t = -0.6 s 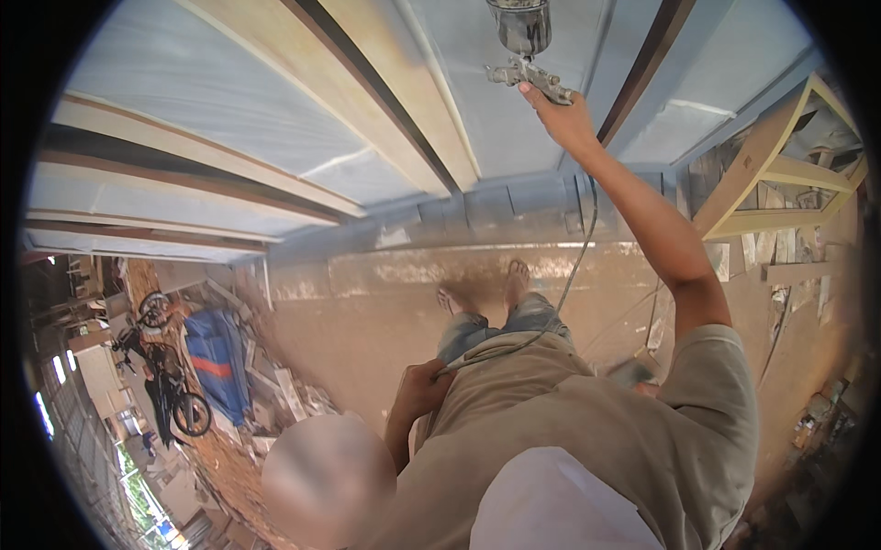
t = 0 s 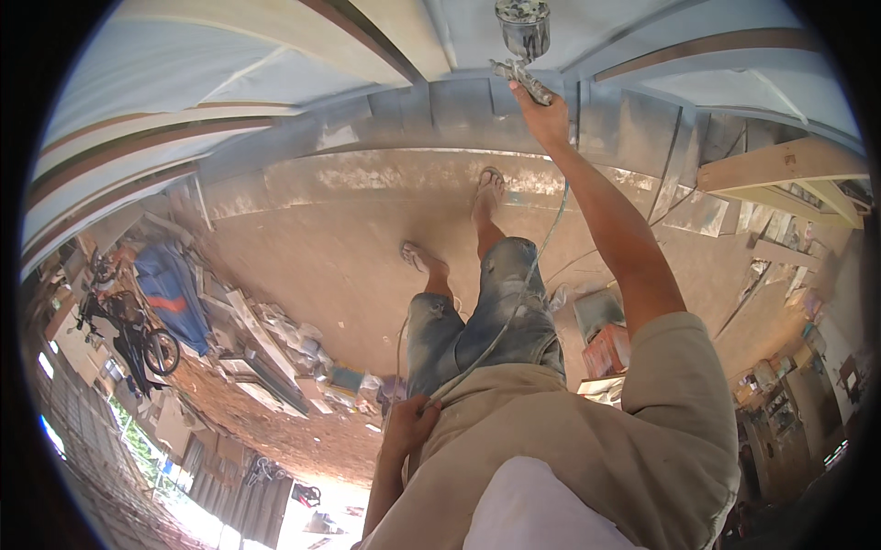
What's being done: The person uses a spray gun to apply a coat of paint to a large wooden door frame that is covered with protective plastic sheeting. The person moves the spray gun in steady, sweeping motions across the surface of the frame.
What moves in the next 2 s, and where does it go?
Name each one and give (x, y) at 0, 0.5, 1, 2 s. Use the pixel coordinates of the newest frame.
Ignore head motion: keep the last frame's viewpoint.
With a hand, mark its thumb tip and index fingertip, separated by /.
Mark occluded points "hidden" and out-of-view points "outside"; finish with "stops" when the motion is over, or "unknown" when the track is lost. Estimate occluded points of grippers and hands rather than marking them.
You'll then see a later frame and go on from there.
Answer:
metal spray gun with paint cup: (523, 56) (511, 94) (582, 7) hidden
thin grey air hose: (529, 279) (518, 288) (530, 279) (520, 315)
left hand: (438, 404)/(426, 412) (440, 403)/(430, 415) (397, 377)/(389, 376) (314, 357)/(308, 345)
right hand: (510, 84)/(524, 95) (500, 115)/(515, 125) (552, 77)/(562, 86) unknown

